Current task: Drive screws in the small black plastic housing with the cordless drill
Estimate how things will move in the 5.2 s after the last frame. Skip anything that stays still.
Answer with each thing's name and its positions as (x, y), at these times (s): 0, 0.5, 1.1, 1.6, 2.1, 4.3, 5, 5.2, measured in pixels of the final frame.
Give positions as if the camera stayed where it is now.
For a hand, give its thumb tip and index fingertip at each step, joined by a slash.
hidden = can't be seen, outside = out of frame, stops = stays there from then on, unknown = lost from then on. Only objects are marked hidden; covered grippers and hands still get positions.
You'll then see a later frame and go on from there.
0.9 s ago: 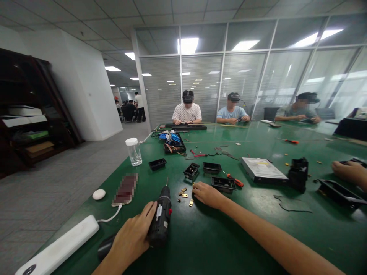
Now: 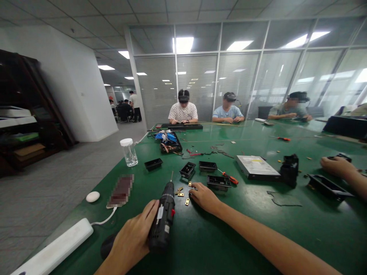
black and red cordless drill: (162, 219) (160, 220) (163, 218) (153, 202) (167, 183) (182, 202) (186, 197) (185, 197)
small black plastic housing: (218, 183) (217, 183) (212, 185) (217, 176) (210, 176) hidden (216, 178) (216, 179)
left hand: (148, 232)/(159, 203) (146, 233)/(158, 203) (151, 231)/(161, 202) (157, 204)/(169, 198) (169, 183)/(178, 178) (187, 216)/(190, 211) (194, 212)/(195, 208) (191, 215)/(193, 210)
right hand: (193, 195)/(190, 194) (217, 191)/(216, 172) (219, 195)/(215, 174) (224, 165)/(216, 168) (219, 166)/(209, 169) unknown

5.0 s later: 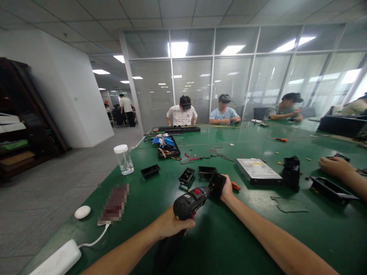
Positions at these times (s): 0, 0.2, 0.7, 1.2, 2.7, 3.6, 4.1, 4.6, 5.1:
left hand: (195, 226)/(196, 222) (193, 229)/(194, 224) (186, 225)/(191, 221) stops

